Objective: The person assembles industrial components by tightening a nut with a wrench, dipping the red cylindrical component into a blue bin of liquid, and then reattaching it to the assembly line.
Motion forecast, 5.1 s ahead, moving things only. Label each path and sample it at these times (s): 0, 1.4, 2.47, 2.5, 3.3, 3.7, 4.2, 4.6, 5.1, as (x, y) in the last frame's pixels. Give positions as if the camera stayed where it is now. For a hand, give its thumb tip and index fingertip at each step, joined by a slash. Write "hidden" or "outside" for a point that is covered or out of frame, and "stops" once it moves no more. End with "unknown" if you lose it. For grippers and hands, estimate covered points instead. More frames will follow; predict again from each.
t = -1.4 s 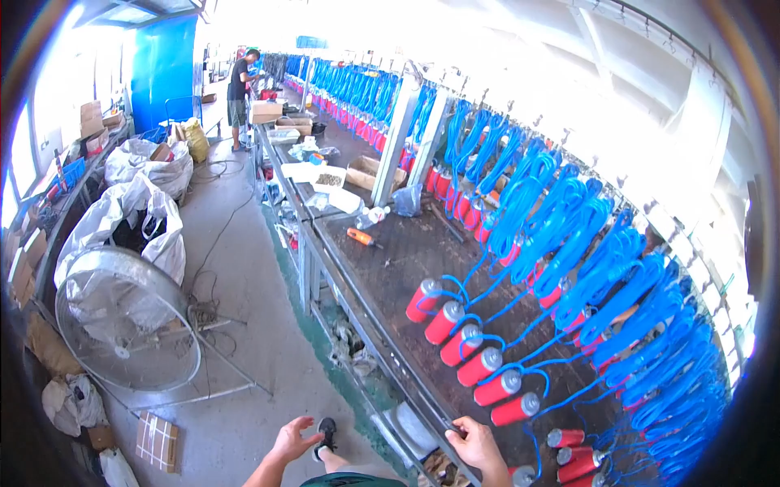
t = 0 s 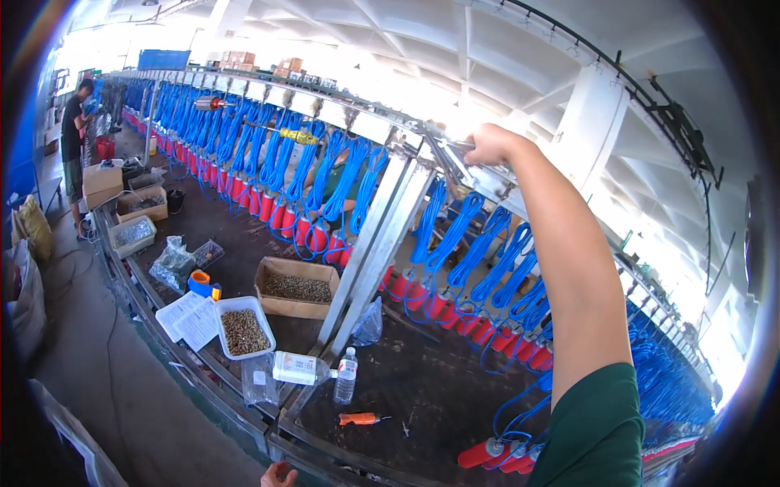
steel open-end wrench: (461, 145) (492, 141) outside outside outside outside (596, 484) (592, 482) outside
metal T-handle air fitting: hidden (528, 129) outside outside outside (592, 469) stops
left hand: (295, 472)/(284, 462) (296, 471)/(289, 463) outside outside outside outside outside outside/(584, 477) outside/(585, 480)
right hand: (472, 159)/(469, 150) (520, 142)/(528, 140) outside outside outside outside (600, 485)/outside (596, 482)/(592, 481) outside

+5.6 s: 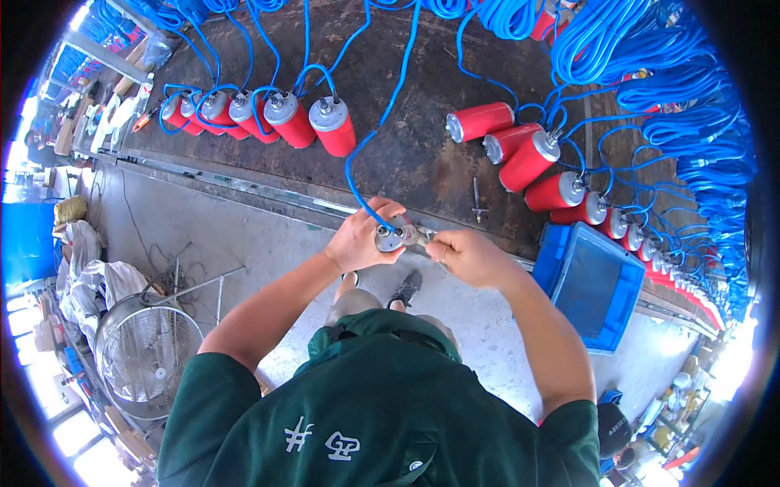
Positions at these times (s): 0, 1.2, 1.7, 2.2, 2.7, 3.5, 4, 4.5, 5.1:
steel open-end wrench: (429, 243) (423, 244) (429, 226) (427, 238) (419, 249) (481, 180) hidden hidden hidden
red cylindrical pump with blue cable: (391, 234) (393, 232) (393, 234) (395, 235) (398, 234) (407, 226) (405, 229) (393, 228) (395, 220)
left hand: (400, 248)/(402, 209) (401, 246)/(404, 208) (404, 246)/(408, 210) (405, 245)/(405, 209) (408, 246)/(406, 206) (419, 247)/(413, 189) (404, 255)/(420, 201) (397, 250)/(403, 201) (387, 242)/(394, 194)
right hand: (428, 245)/(436, 254) (419, 245)/(424, 252) (426, 226)/(440, 232) (423, 241)/(434, 245) (416, 247)/(419, 258) (503, 202)/(496, 186) unknown

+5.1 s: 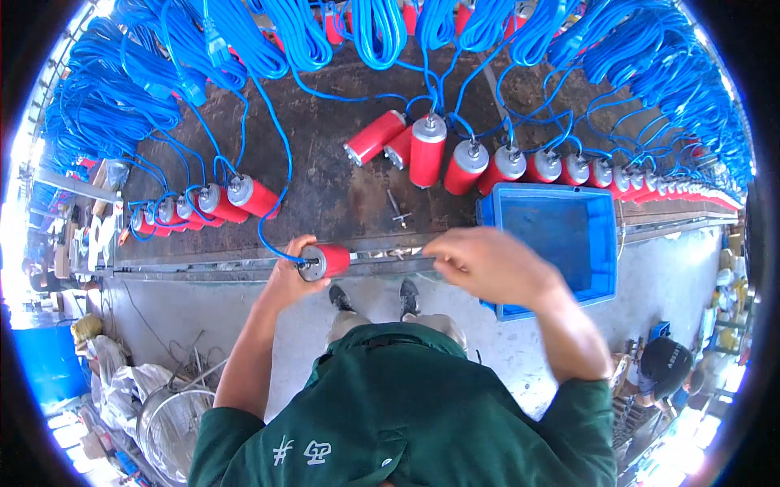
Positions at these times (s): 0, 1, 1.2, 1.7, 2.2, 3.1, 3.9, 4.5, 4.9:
red cylindrical pump with blue cable: (324, 261) (318, 253) (378, 246) (459, 245) stops
metal T-handle air fitting: (397, 208) (422, 228) (526, 252) (558, 256) (552, 249) (545, 248) (542, 248) stops
left hand: (327, 281)/(316, 239) (299, 255)/(292, 242) (339, 242)/(354, 233) (425, 236)/(437, 234) (428, 237)/(439, 232) stops
right hand: (442, 266)/(437, 256) (440, 239)/(437, 231) (545, 262)/(545, 252) (567, 259)/(565, 252) (558, 249)/(555, 244) (552, 246)/(549, 242) (554, 231)/(545, 256) (546, 237)/(540, 235) (546, 236)/(538, 226)

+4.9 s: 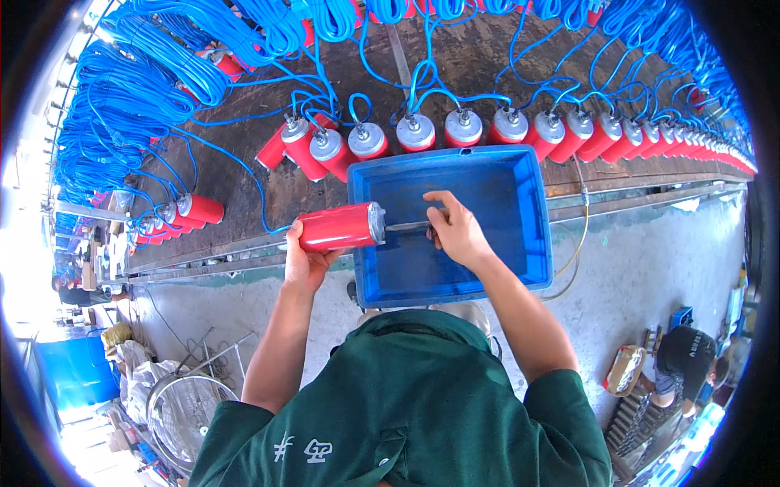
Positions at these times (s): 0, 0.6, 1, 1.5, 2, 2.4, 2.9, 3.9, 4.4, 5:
red cylindrical pump with blue cable: (340, 228) (341, 228) (340, 228) (341, 228) (334, 227) (330, 232) (329, 232) (347, 227) (349, 226) (451, 220)
metal T-handle air fitting: (413, 226) (412, 230) (413, 228) (414, 228) (404, 228) (401, 229) (399, 226) (422, 221) (422, 218) (507, 222)
air hose with metal nozzle: (581, 178) (581, 178) (581, 178) (581, 178) (581, 178) (578, 170) (592, 188) (467, 244) (482, 249) (584, 281)
left hand: (295, 218)/(325, 214) (295, 218)/(324, 215) (294, 220)/(322, 215) (295, 220)/(326, 213) (290, 219)/(314, 213) (286, 223)/(309, 218) (283, 226)/(308, 221) (302, 219)/(328, 216) (309, 218)/(326, 215) (431, 201)/(429, 206)
right hand: (430, 209)/(427, 199) (424, 211)/(432, 235) (427, 209)/(421, 219) (421, 206)/(422, 223) (413, 220)/(424, 220) (580, 172)/(585, 165) (589, 183)/(590, 184) (459, 201)/(447, 210) (473, 210)/(472, 203) (583, 251)/(586, 241)

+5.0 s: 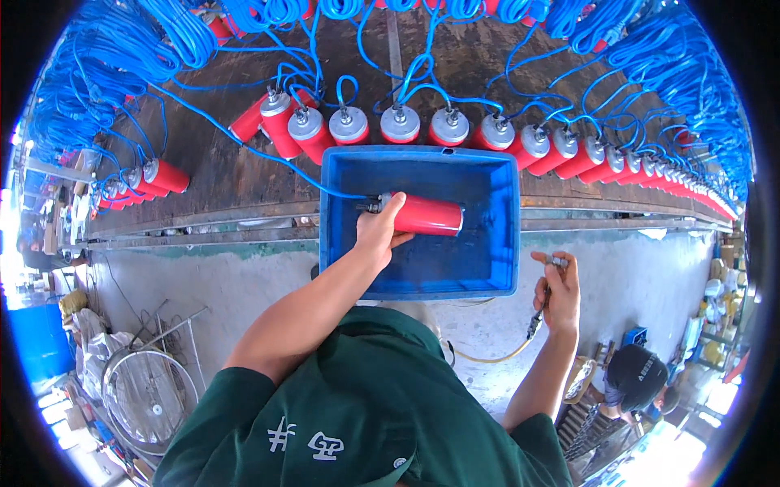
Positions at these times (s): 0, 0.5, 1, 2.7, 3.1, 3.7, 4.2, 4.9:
air hose with metal nozzle: (547, 292) (558, 292) (567, 273) (555, 204) (554, 188) (545, 201) stops
left hand: (404, 195)/(400, 199) (401, 194)/(398, 202) (407, 195)/(395, 202) (413, 207)/(401, 191) stops
right hand: (550, 264)/(554, 255) (561, 268)/(561, 263) (562, 247)/(560, 258) (554, 221)/(557, 203) (551, 193)/(553, 183) (422, 241)/(425, 192) stops

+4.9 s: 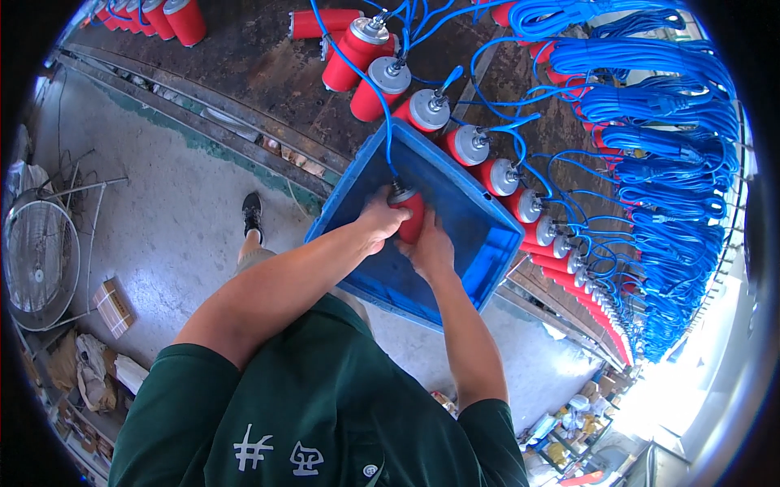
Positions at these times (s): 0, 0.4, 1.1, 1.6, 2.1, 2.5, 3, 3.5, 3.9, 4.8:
steel open-end wrench: hidden hidden hidden hidden hidden (518, 148) (437, 171) (419, 178) (421, 175) (403, 199)
red cylindrical pump with blue cable: (408, 214) (411, 213) (386, 186) (385, 182) (382, 196) (390, 176) (381, 181) stops
left hand: (410, 212)/(399, 188) (417, 214)/(402, 182) (401, 202)/(385, 144) (400, 198)/(383, 148) (399, 212)/(384, 159) (402, 197)/(397, 143) (392, 204)/(390, 139) (398, 203)/(392, 147) (391, 207)/(392, 149) (396, 210)/(392, 156)
right hand: (402, 245)/(431, 204) (401, 241)/(435, 199) (395, 220)/(415, 161) unknown

